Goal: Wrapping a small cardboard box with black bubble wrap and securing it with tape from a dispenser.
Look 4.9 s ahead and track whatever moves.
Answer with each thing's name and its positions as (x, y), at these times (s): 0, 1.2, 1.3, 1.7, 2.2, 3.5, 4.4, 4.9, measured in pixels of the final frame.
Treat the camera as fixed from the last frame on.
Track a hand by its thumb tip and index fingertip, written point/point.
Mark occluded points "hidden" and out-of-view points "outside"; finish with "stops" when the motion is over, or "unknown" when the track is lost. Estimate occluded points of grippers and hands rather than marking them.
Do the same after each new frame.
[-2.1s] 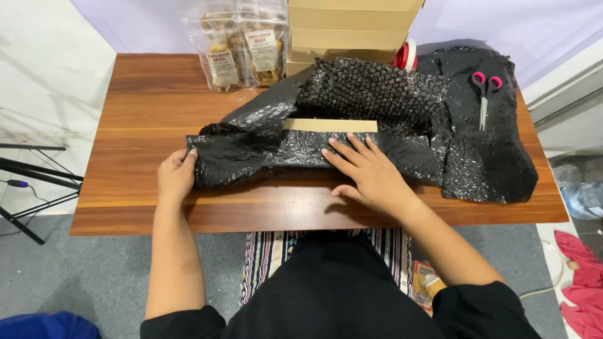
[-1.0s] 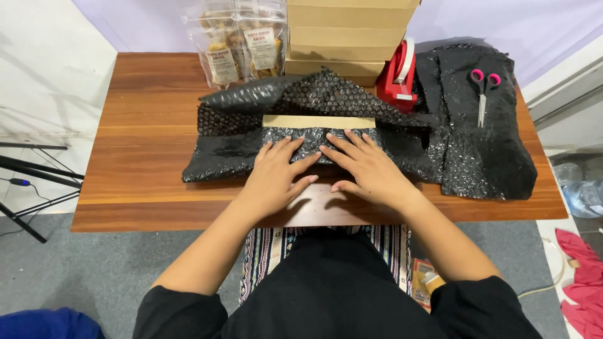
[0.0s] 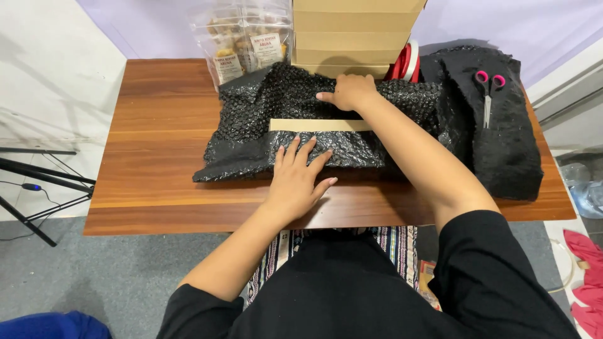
left hand: (335, 180)/(330, 152) (330, 170)/(328, 153) (331, 170)/(329, 154) (331, 170)/(326, 158) (313, 161)/(316, 147) (247, 119)/(247, 105) (231, 169)/(229, 132) (255, 165)/(271, 159)
right hand: (318, 94)/(342, 85) (336, 101)/(334, 93) (337, 115)/(333, 109) (338, 154)/(331, 151) (328, 177)/(329, 152) (331, 167)/(329, 150) (331, 168)/(327, 153) (331, 169)/(327, 155)

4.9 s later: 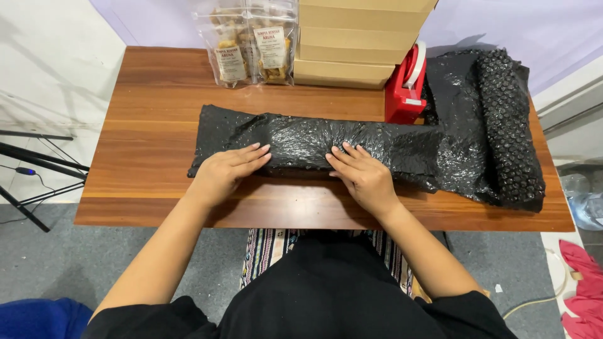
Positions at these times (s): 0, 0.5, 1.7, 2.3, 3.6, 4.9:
black bubble wrap sheet: (315, 145) (320, 148) (294, 133) (300, 135) (307, 128) hidden
strip of clear tape: hidden hidden hidden hidden (413, 92) (414, 105)
left hand: (253, 164)/(269, 159) (310, 187)/(318, 152) (296, 190)/(301, 154) (319, 146)/(337, 131) (316, 147)/(335, 132) unknown
right hand: (330, 172)/(326, 158) (331, 172)/(327, 161) (336, 139)/(330, 131) (337, 138)/(332, 131) (416, 93)/(416, 99) (417, 106)/(417, 110)

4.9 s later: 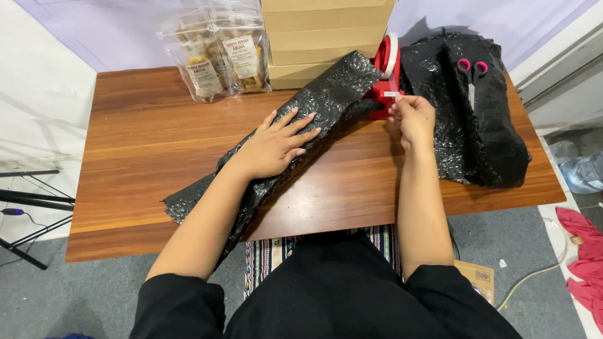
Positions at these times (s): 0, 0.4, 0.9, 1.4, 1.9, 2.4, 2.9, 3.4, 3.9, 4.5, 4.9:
black bubble wrap sheet: hidden (291, 132) (288, 130) (289, 130) (286, 130) (287, 131) (286, 132) (287, 132) (286, 135) (278, 156) (276, 159)
strip of clear tape: (395, 96) (393, 101) (390, 111) (336, 121) (328, 126) (328, 129) (327, 135) (327, 135) (327, 140) hidden hidden
right hand: (398, 97)/(398, 100) (396, 102)/(396, 103) (392, 115)/(392, 113) (337, 123)/(338, 123) (330, 129)/(333, 129) (329, 130)/(333, 131) (328, 134)/(338, 131) (328, 134)/(337, 133) (329, 141)/(338, 135) (334, 122)/(347, 100) (307, 152)/(307, 133)

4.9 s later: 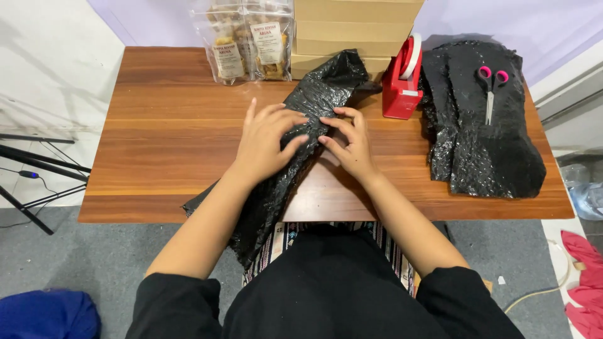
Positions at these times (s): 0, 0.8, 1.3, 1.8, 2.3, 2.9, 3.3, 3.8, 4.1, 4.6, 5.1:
strip of clear tape: hidden hidden (410, 81) (412, 88) (410, 94) (407, 101) (379, 117) (325, 123) (321, 121) (322, 127) (327, 133)
left hand: (306, 139)/(306, 122) (296, 172)/(307, 149) (295, 171)/(305, 149) (295, 170)/(305, 147) (295, 170)/(305, 146) (295, 169)/(306, 146) (296, 170)/(307, 147) (295, 172)/(311, 151) (295, 172)/(312, 150) (294, 172)/(311, 151) (300, 183)/(310, 152)
right hand: (320, 138)/(322, 119) (423, 91)/(425, 83) (406, 84)/(407, 89) (414, 86)/(415, 92) (413, 94)/(412, 98) (408, 101)/(408, 104) (379, 117)/(379, 115) (326, 130)/(321, 115) (321, 134)/(321, 104) (318, 141)/(324, 115) (323, 142)/(337, 124)

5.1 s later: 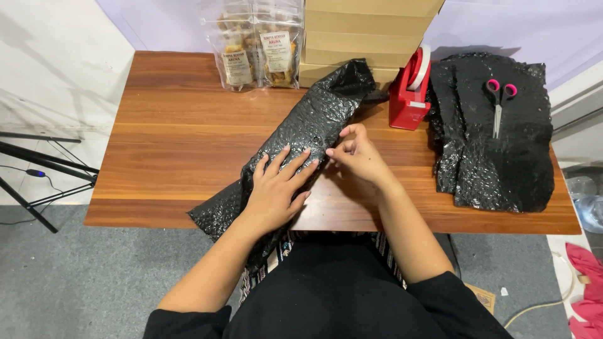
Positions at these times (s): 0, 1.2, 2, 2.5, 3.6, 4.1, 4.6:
left hand: (307, 193)/(317, 163) (303, 193)/(317, 164) (282, 177)/(287, 151) (294, 203)/(276, 156) (290, 194)/(302, 183) stops
right hand: (330, 153)/(344, 135) (327, 152)/(338, 140) (372, 112)/(380, 107) (356, 87)/(359, 87) (420, 95)/(423, 101) (415, 95)/(416, 98) (422, 98)/(421, 103)

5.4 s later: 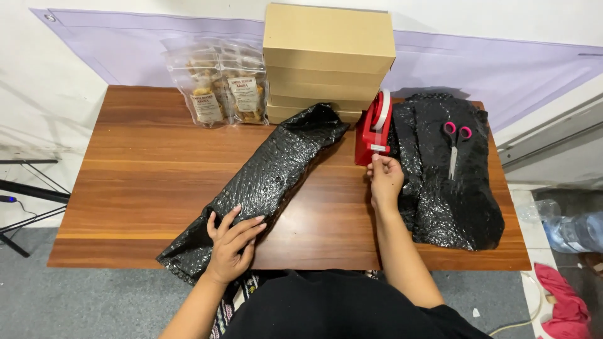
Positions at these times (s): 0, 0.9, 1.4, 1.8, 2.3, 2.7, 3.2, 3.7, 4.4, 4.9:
black bubble wrap sheet: (258, 186) (247, 200) (243, 203) (240, 206) (239, 205) (240, 205) (242, 203) (242, 205) (240, 206) (234, 213)
strip of clear tape: (376, 156) (315, 192) (275, 210) (269, 210) (269, 209) (276, 208) (276, 206) (275, 206) (275, 209) (278, 210)
left hand: (250, 236)/(264, 227) (249, 247)/(259, 238) (250, 246)/(255, 240) (249, 247)/(253, 241) (250, 246)/(254, 241) (247, 248)/(253, 241) (212, 284)/(228, 281) (216, 232)/(219, 222) (255, 223)/(248, 221) (256, 223)/(255, 219)
right hand: (376, 156)/(375, 159) (316, 186)/(316, 184) (276, 218)/(274, 198) (265, 225)/(274, 190) (263, 224)/(278, 190) (263, 225)/(293, 189) (262, 223)/(293, 188) (262, 224)/(292, 188) (264, 228)/(294, 191) (270, 227)/(296, 192)

